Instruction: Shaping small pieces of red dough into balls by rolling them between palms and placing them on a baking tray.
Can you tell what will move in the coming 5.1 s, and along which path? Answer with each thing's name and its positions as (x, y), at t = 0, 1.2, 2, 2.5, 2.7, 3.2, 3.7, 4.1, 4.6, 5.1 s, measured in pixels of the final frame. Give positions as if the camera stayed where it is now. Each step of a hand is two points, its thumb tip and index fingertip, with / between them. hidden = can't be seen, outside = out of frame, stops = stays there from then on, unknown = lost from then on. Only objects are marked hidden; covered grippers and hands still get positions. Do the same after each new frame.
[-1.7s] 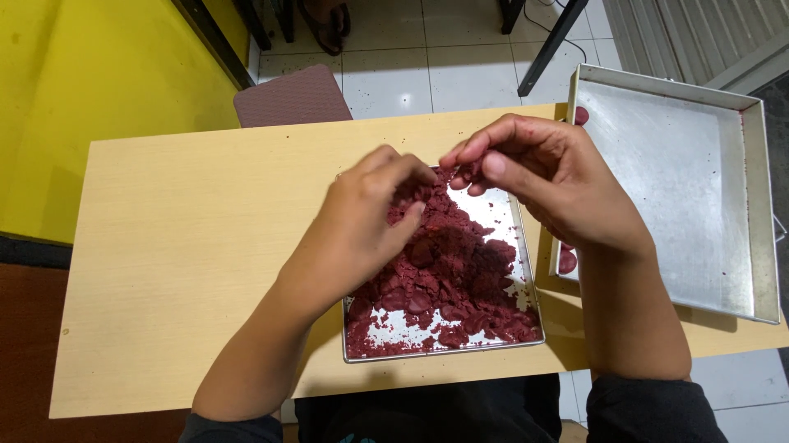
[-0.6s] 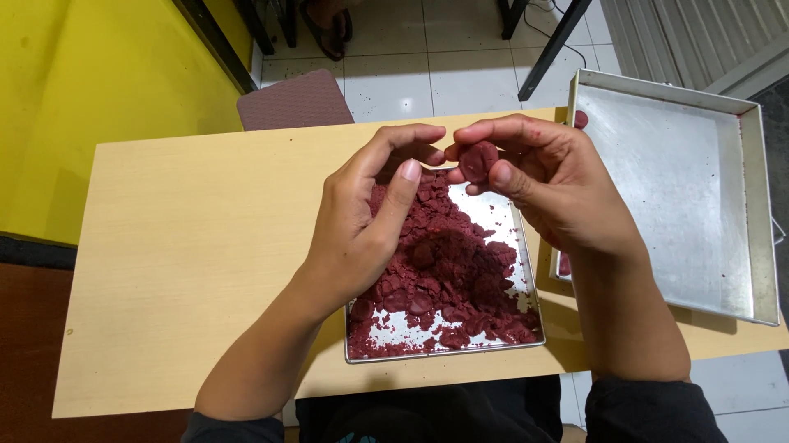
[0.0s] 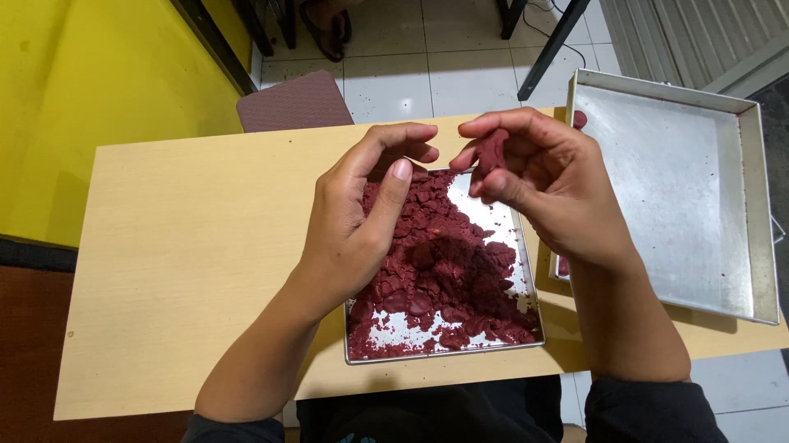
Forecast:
red dough ball: (492, 153) hidden hidden (409, 234) hidden hidden hidden hidden hidden hidden
left hand: (408, 163)/(433, 134) (410, 155)/(445, 126) (386, 158)/(439, 138) (396, 160)/(451, 151) (410, 168)/(466, 161) (395, 162)/(459, 148) (395, 280)/(407, 196) (402, 204)/(456, 163) (411, 180)/(473, 156) (418, 171)/(472, 150)
right hand: (478, 187)/(468, 133) (471, 194)/(464, 171) (404, 253)/(387, 237) (410, 244)/(394, 196) (396, 343)/(341, 218) (396, 359)/(337, 240) (384, 442)/(310, 323) (393, 416)/(321, 286) (415, 290)/(406, 208) (440, 248)/(428, 216)

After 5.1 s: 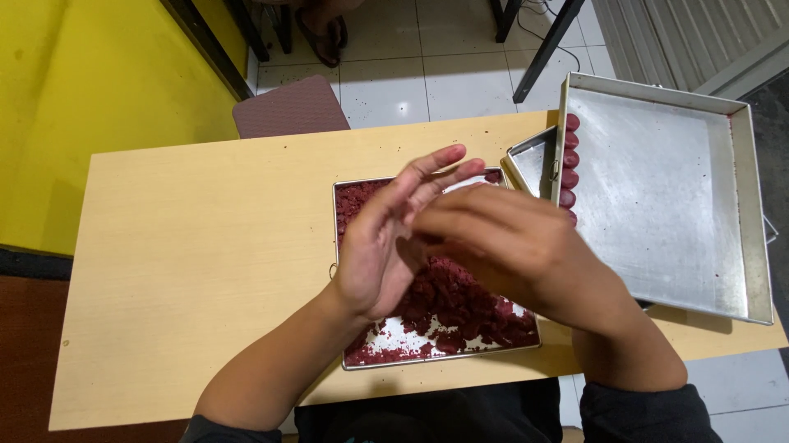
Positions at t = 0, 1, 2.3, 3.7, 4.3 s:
red dough ball: hidden (456, 200) (377, 241) hidden hidden
left hand: (409, 176)/(463, 154) (454, 212)/(441, 157) (365, 155)/(432, 132) (404, 190)/(464, 172) (421, 203)/(490, 208)
right hand: (432, 252)/(419, 220) (451, 213)/(449, 171) (395, 256)/(373, 221) (385, 397)/(338, 268) outside/(305, 326)

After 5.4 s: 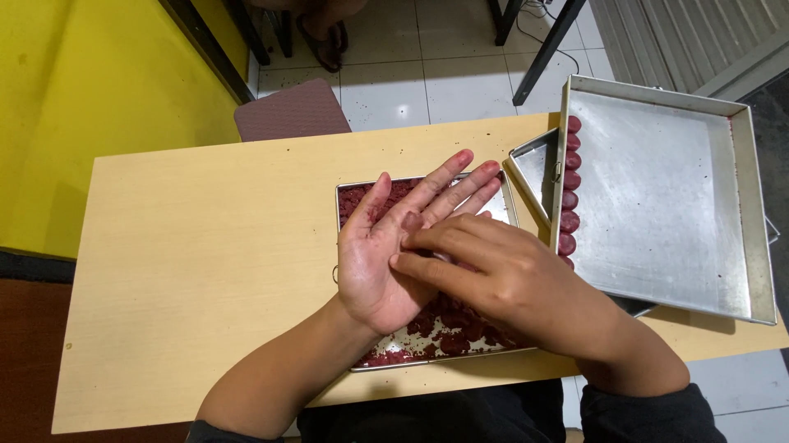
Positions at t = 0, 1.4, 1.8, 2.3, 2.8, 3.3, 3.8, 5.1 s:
red dough ball: hidden (460, 210) (455, 199) (456, 217) (476, 202) (453, 215) (453, 210) (439, 195)
left hand: (390, 174)/(470, 157) (447, 213)/(453, 188) (443, 209)/(444, 180) (445, 217)/(448, 190) (444, 217)/(453, 188) (438, 212)/(444, 194) (441, 213)/(448, 194) (425, 199)/(440, 174)
right hand: (426, 275)/(398, 256) (461, 209)/(461, 190) (499, 208)/(565, 152) (451, 227)/(454, 187) (465, 223)/(485, 175) (443, 238)/(455, 187) (453, 212)/(449, 184) (532, 168)/(659, 88)

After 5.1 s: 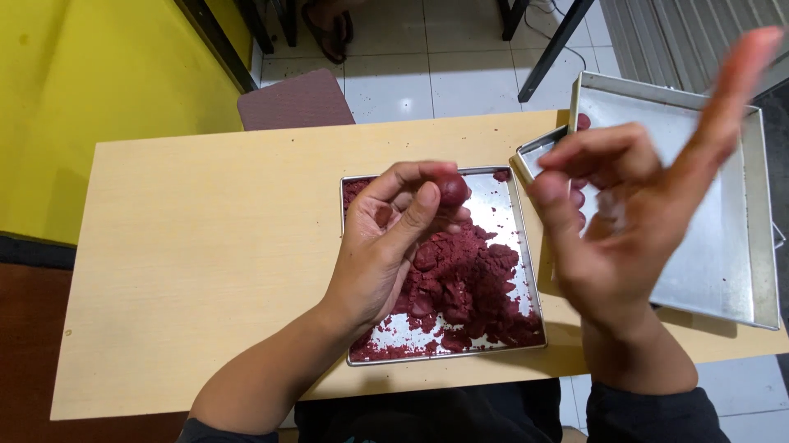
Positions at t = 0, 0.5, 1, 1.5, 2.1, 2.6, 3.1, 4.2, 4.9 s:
red dough ball: (450, 190) (458, 209) (456, 202) (592, 169) hidden hidden hidden hidden hidden
left hand: (435, 193)/(451, 168) (440, 204)/(458, 192) (444, 204)/(452, 184) (437, 193)/(458, 178) (391, 171)/(463, 152) (430, 196)/(489, 195) (413, 358)/(360, 211) (410, 181)/(498, 178) (402, 176)/(484, 160)
right hand: (546, 164)/(684, 84) (455, 210)/(456, 182) (448, 208)/(458, 174) (547, 184)/(592, 143) (402, 347)/(370, 212) (383, 442)/(314, 331) outside/(302, 365) (432, 269)/(402, 240) (436, 262)/(408, 249)

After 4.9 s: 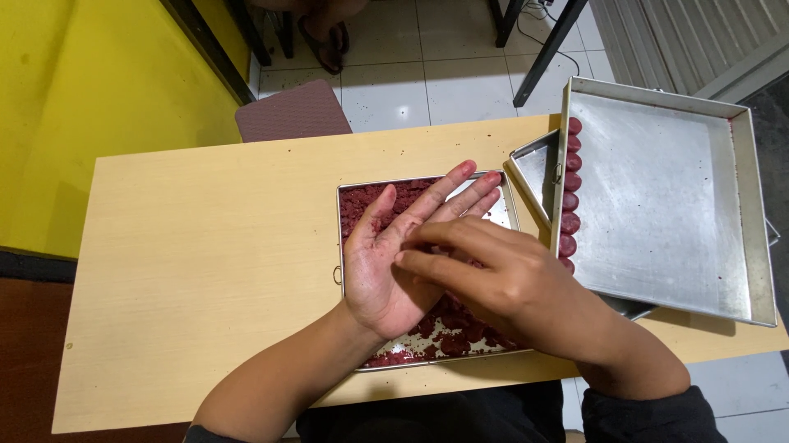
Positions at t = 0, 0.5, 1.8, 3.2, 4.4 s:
red dough ball: hidden hidden (409, 235) hidden (629, 74)
left hand: (395, 185)/(475, 167) (374, 159)/(459, 127) (371, 158)/(444, 122) (352, 141)/(428, 104) (399, 208)/(412, 181)
right hand: (429, 268)/(401, 256) (419, 295)/(397, 225) (423, 253)/(410, 207) (444, 309)/(396, 213) (615, 84)/(621, 62)

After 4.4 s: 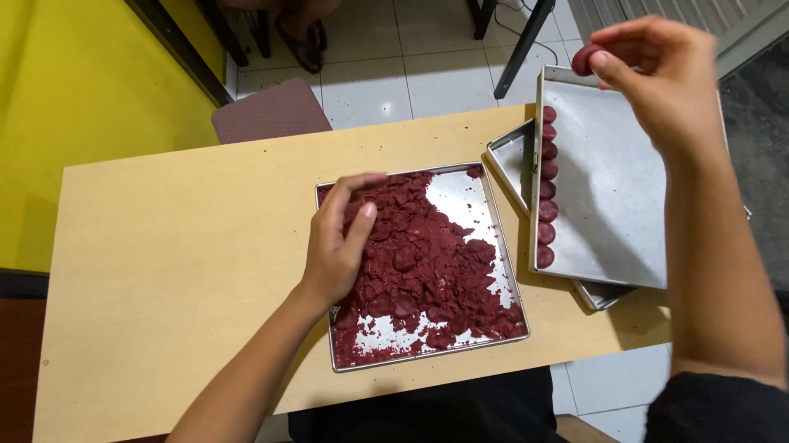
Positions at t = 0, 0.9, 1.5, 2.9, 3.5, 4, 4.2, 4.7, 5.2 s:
red dough ball: (588, 59) (540, 94) stops
red dough lump: (404, 258) (404, 258) (416, 240) (435, 176) (432, 186) (433, 189) (437, 188) (431, 193) (438, 189)
left hand: (372, 205)/(386, 177) (366, 222)/(377, 197) (379, 230)/(385, 210) (356, 157)/(372, 158) (345, 154)/(373, 158) stops
right hand: (581, 71)/(586, 49) (462, 196)/(446, 179) (411, 253)/(401, 236) (425, 182)/(411, 179) (441, 160)/(414, 181) (431, 172)/(413, 184) (428, 188)/(415, 197) (440, 165)/(417, 179) (471, 142)/(420, 174)

